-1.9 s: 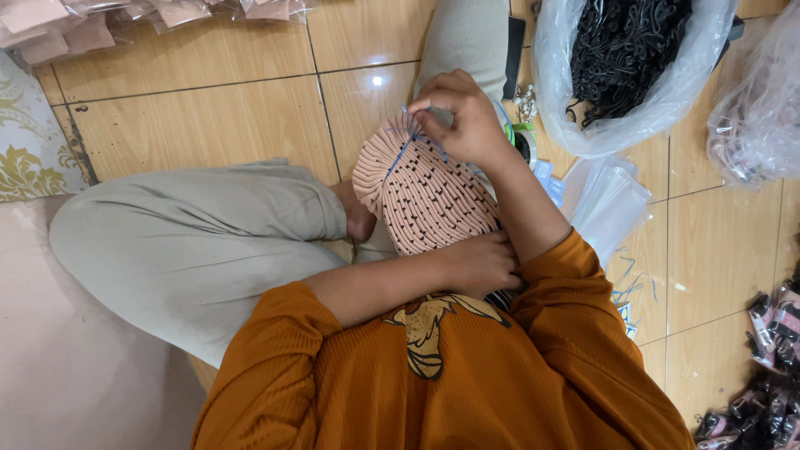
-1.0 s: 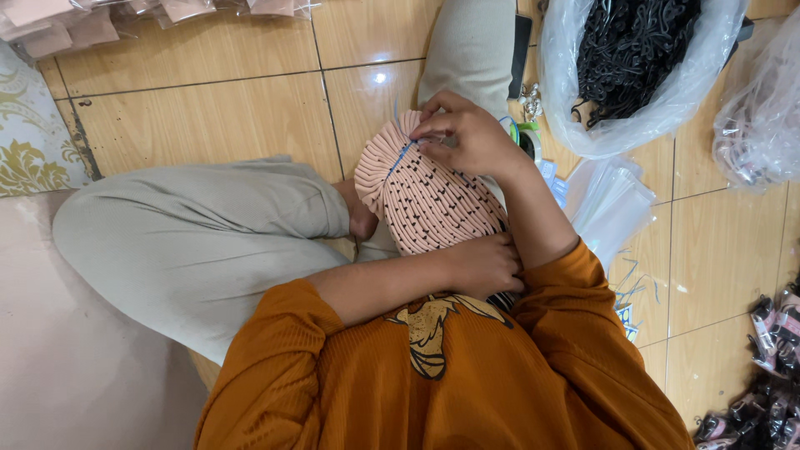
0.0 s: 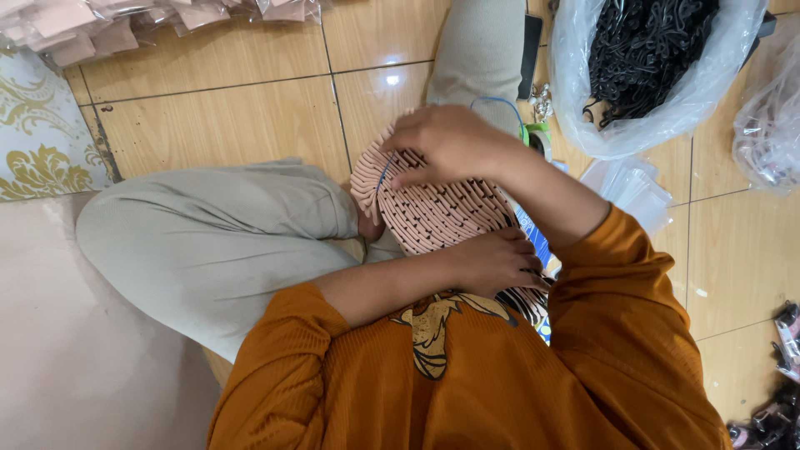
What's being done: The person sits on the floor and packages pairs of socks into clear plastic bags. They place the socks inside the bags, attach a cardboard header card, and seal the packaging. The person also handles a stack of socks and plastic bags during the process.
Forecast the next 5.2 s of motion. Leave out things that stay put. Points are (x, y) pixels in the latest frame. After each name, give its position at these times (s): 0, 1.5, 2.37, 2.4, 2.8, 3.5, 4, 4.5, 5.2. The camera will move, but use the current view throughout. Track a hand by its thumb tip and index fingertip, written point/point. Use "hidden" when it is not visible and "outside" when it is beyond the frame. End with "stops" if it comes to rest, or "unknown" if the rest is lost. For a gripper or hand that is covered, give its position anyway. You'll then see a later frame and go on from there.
stack of pink heart-print socks: (444, 212) (416, 164) (390, 81) (389, 81) (403, 75) (397, 71) stops
pink heart-print sock pair: hidden hidden hidden hidden hidden (438, 50) (498, 151) (469, 197) (470, 202)
left hand: (525, 294)/(541, 284) (401, 345)/(384, 251) (387, 129)/(344, 82) (388, 131)/(344, 84) (403, 154)/(362, 86) (397, 177)/(408, 143) (490, 173)/(501, 190) (472, 178)/(489, 162) (463, 185)/(473, 175)
right hand: (385, 183)/(386, 153) (391, 250)/(491, 143) (409, 38)/(444, 36) (408, 43)/(442, 41) (425, 83)/(464, 29) outside (565, 84)/(562, 68) (582, 232)/(587, 224) (595, 75)/(634, 30)

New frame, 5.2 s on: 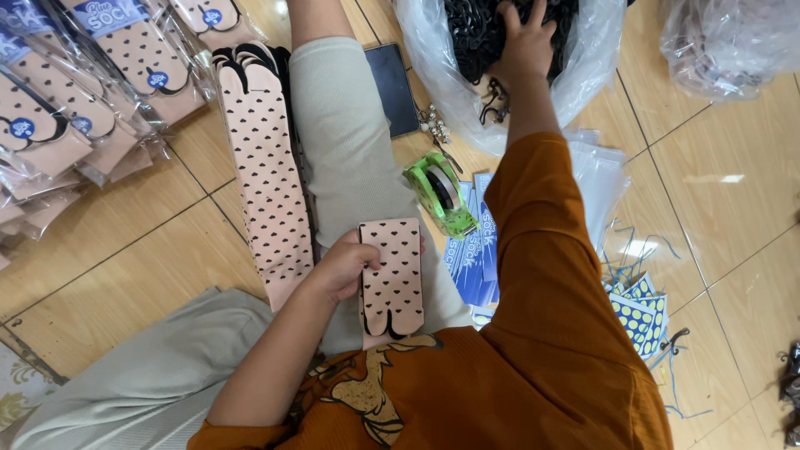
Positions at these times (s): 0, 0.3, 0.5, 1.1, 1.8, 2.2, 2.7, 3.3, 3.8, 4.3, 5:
pink heart-print sock pair: (391, 278) (387, 281) (388, 281) (388, 278) (384, 277) (384, 278) (389, 277) (393, 277) (390, 283) (384, 325) (408, 271)
bunch of black plastic hooks: (522, 31) (588, 79) (512, 146) (489, 157) stops
black plastic hanger hook: hidden hidden hidden hidden (497, 200) (528, 155) (380, 212) (384, 206) (384, 215) (381, 242) (439, 324)
blue sock label band: hidden hidden hidden hidden hidden hidden hidden hidden (495, 250) (439, 250) (481, 268)
left hand: (376, 265)/(385, 247) (373, 270)/(386, 250) (374, 270)/(397, 244) (383, 271)/(383, 251) (381, 277)/(363, 236) (379, 279)/(358, 240) (387, 291)/(382, 247) (405, 279)/(382, 230) (389, 313)/(351, 251) (289, 299)/(272, 263) (378, 309)/(374, 301)
right hand: (487, 69)/(504, 11) (573, 91)/(589, 68) (515, 169)/(517, 134) (502, 165)/(491, 173) (484, 209)/(483, 216) (530, 172)/(532, 164) (397, 192)/(384, 211) (484, 254)/(501, 258) (500, 245)/(511, 244) (488, 255)/(472, 256) (431, 279)/(436, 269)

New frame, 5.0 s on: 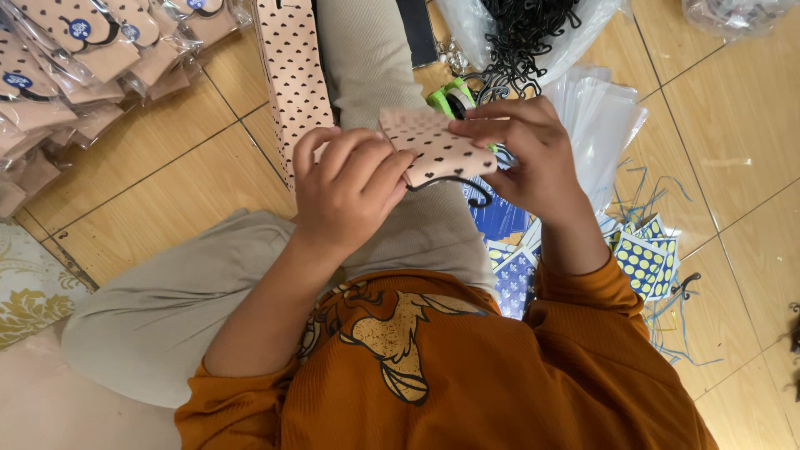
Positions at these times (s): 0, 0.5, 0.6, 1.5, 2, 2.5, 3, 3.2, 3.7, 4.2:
pink heart-print sock pair: (435, 150) (397, 141) (394, 142) (399, 142) (318, 175) (193, 164) stops
black plastic hanger hook: (465, 188) (434, 214) (432, 213) (440, 212) (299, 162) (155, 111) stops
blue sock label band: (502, 156) (422, 177) (416, 179) (421, 175) (307, 155) (179, 143) stops
pink heart-print sock pair: hidden hidden hidden hidden hidden (318, 84) (424, 72) (404, 157) (400, 145) (400, 148)
left hand: (409, 169)/(406, 163) (379, 184)/(390, 183) (390, 181)/(393, 184) (409, 181)/(414, 166) (163, 215)/(116, 194) (332, 165)/(306, 132) (389, 241)/(398, 240) (403, 258)/(414, 259) (437, 199)/(430, 157) (425, 238)/(427, 198)
right hand: (457, 153)/(463, 137) (422, 190)/(416, 178) (417, 190)/(413, 178) (444, 164)/(425, 144) (297, 177)/(289, 146) outside outside (417, 39)/(409, 10) (396, 37)/(403, 41) (386, 39)/(397, 54)

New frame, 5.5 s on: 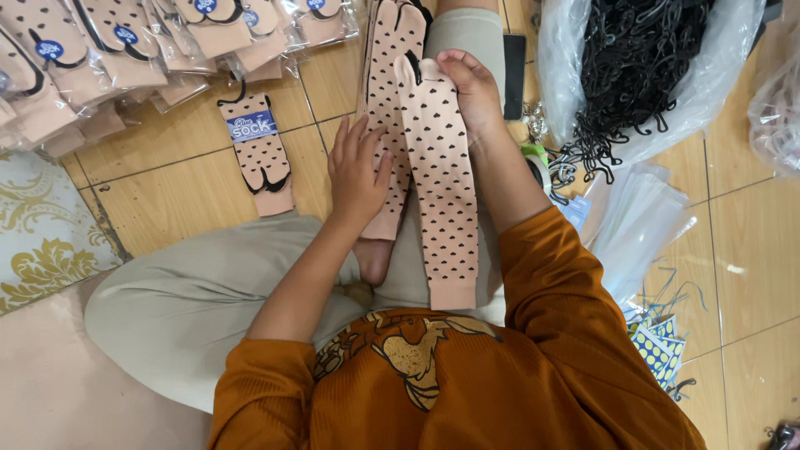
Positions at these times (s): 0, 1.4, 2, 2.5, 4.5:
pink heart-print sock pair: (442, 181) (440, 176) (436, 209) (436, 222) outside
single pink heart-print sock: hidden (379, 61) (405, 144) (416, 146) hidden
left hand: (388, 153)/(384, 130) (349, 35)/(341, 34) (388, 104)/(391, 122) (391, 115)/(400, 125) (338, 260)/(326, 257)
right hand: (439, 58)/(441, 55) (449, 62)/(446, 61) (431, 89)/(437, 84) (460, 101)/(476, 96) (428, 43)/(412, 13)

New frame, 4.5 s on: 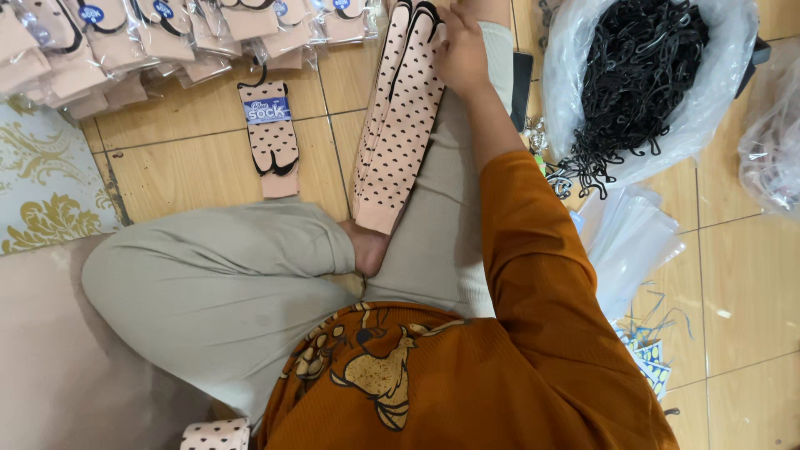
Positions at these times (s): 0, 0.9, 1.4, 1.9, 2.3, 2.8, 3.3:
pink heart-print sock pair: (406, 119) (499, 188) (468, 242) (473, 236) (489, 250) (494, 236) (483, 235)
black plastic hanger hook: hidden hidden hidden (591, 170) (453, 168) (517, 167) (511, 170)
left hand: (339, 251)/(326, 246) (472, 285)/(481, 284) (474, 218)/(481, 206) (473, 220)/(474, 199) (490, 239)/(499, 208) (507, 237)/(511, 188) (466, 264)/(464, 208)
right hand: (449, 45)/(436, 16) (544, 81)/(551, 86) (550, 210)/(550, 201) (588, 176)/(589, 172) (472, 166)/(469, 156) (581, 211)/(584, 206) (541, 263)/(540, 272)

